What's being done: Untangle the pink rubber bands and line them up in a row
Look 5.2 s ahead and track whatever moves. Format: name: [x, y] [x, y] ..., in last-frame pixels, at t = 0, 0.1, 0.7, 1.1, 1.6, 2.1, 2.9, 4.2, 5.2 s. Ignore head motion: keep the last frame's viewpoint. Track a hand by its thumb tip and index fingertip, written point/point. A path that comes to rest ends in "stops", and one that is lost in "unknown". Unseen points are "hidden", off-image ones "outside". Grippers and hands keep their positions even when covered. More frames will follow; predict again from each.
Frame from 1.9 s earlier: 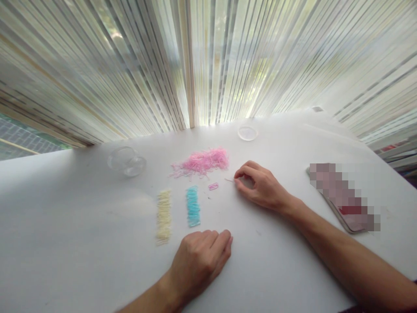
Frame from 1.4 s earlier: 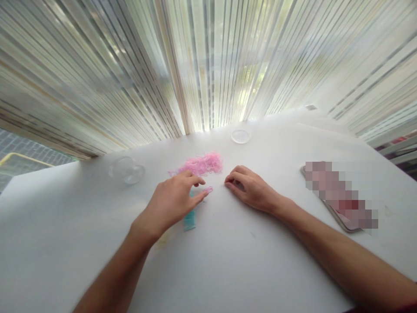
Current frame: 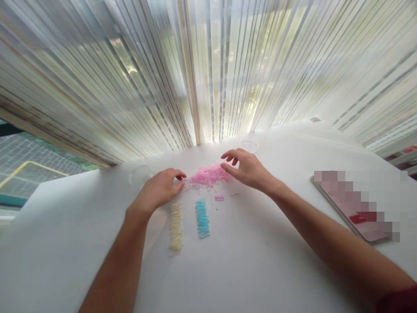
pink rubber band: hidden hidden hidden hidden hidden hidden [199, 181] [209, 181] [209, 173]
left hand: [184, 182]/[185, 179] [181, 181]/[183, 180] [183, 179]/[184, 180] [186, 185]/[185, 186] [185, 182]/[185, 185] [186, 187]/[185, 190] [197, 183]/[197, 183] [205, 185]/[206, 183] [210, 175]/[210, 176]
right hand: [223, 165]/[221, 159] [218, 167]/[216, 165] [225, 171]/[220, 163] [220, 174]/[217, 168] [219, 173]/[217, 170] [219, 174]/[217, 171] [206, 181]/[203, 183] [217, 177]/[216, 180] [212, 177]/[207, 177]

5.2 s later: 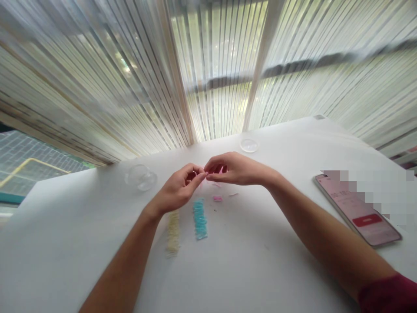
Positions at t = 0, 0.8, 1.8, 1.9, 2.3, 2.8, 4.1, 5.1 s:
pink rubber band: [206, 173] [206, 172] [217, 196] [217, 197] [219, 200] stops
left hand: [207, 175]/[207, 177] [205, 175]/[203, 176] [215, 194]/[214, 197] [216, 196]/[213, 198] [218, 201]/[218, 197] [221, 200]/[220, 199] [204, 172]/[205, 172] [202, 175]/[203, 172]
right hand: [209, 178]/[204, 177] [213, 175]/[208, 177] [230, 176]/[227, 176] [230, 177]/[227, 177] [231, 179]/[225, 179] [234, 170]/[229, 170] [226, 168]/[220, 169] [215, 174]/[212, 175]

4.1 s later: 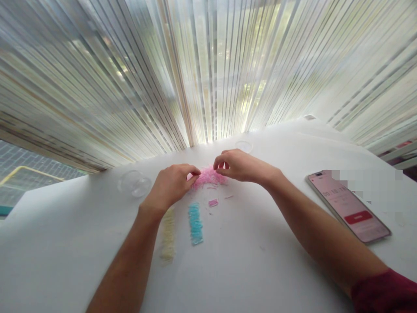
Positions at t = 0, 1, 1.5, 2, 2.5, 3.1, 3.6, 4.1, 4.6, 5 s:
pink rubber band: hidden [201, 178] [202, 176] [213, 204] [213, 205] [214, 206] [214, 206] hidden hidden hidden
pink rubber band: hidden hidden hidden hidden hidden [205, 187] [204, 187] [215, 207] stops
left hand: [198, 176]/[200, 176] [197, 179]/[198, 176] [199, 178]/[200, 179] [212, 203]/[208, 206] [215, 205]/[210, 208] [202, 188]/[200, 189] [201, 187]/[200, 190] [213, 206]/[211, 211] [214, 208]/[214, 202] [213, 205]/[215, 205]
right hand: [220, 171]/[215, 172] [210, 177]/[207, 178] [213, 175]/[210, 176] [224, 172]/[221, 174] [224, 172]/[221, 175] [227, 174]/[225, 176] [225, 174]/[223, 175] [225, 174]/[223, 175] [225, 173]/[223, 174] [223, 175]/[220, 175]

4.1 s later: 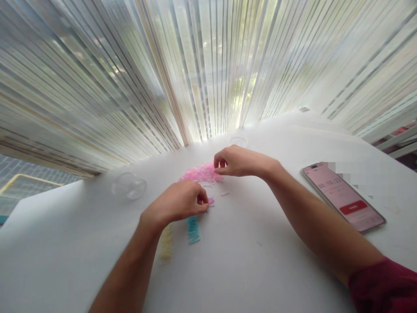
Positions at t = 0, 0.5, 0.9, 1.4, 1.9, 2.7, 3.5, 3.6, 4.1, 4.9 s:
left hand: [208, 204]/[206, 209] [209, 206]/[210, 200] [208, 204]/[210, 203] [195, 176]/[196, 174] [193, 178]/[195, 178] [194, 177]/[195, 177] [186, 177]/[185, 177] [188, 176]/[188, 173] [197, 177]/[197, 177] [196, 174]/[196, 175]
right hand: [219, 171]/[217, 172] [219, 171]/[217, 171] [218, 172]/[214, 173] [227, 172]/[224, 174] [213, 171]/[205, 171] [217, 170]/[214, 173] [207, 174]/[204, 177] [209, 173]/[206, 177] [217, 171]/[214, 174] [204, 175]/[203, 176]

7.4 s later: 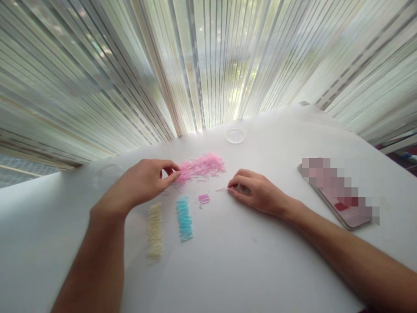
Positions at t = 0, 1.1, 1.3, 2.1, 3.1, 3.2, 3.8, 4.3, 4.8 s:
pink rubber band: [181, 173] [216, 187] [221, 187] [223, 193] [204, 202] stops
left hand: [181, 174]/[178, 175] [213, 188]/[212, 188] [214, 188]/[215, 189] [212, 195]/[208, 195] [201, 202]/[197, 200] [202, 201]/[197, 199] [198, 205]/[198, 208] [198, 203]/[196, 206] [184, 192]/[178, 195]
right hand: [233, 190]/[229, 192] [236, 184]/[234, 186] [243, 184]/[238, 186] [242, 193]/[238, 196] [227, 192]/[223, 190] [227, 191]/[223, 191] stops

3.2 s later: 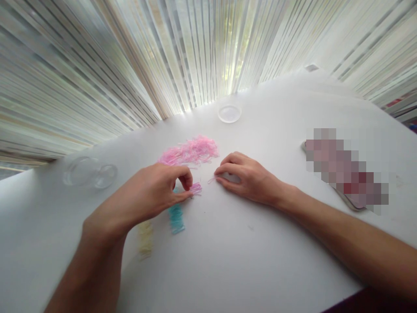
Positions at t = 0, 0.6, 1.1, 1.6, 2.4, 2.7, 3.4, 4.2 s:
left hand: [191, 192]/[186, 190] [187, 196]/[188, 199] [187, 194]/[186, 197] [169, 183]/[164, 187] [163, 166]/[165, 153] [153, 159]/[158, 159] [145, 161]/[153, 163] [145, 166]/[150, 159]
right hand: [219, 179]/[215, 179] [220, 177]/[217, 179] [220, 176]/[217, 179] [220, 175]/[216, 177] [221, 173]/[214, 175] [222, 170]/[215, 172] [223, 165]/[217, 167] [226, 166]/[222, 169]

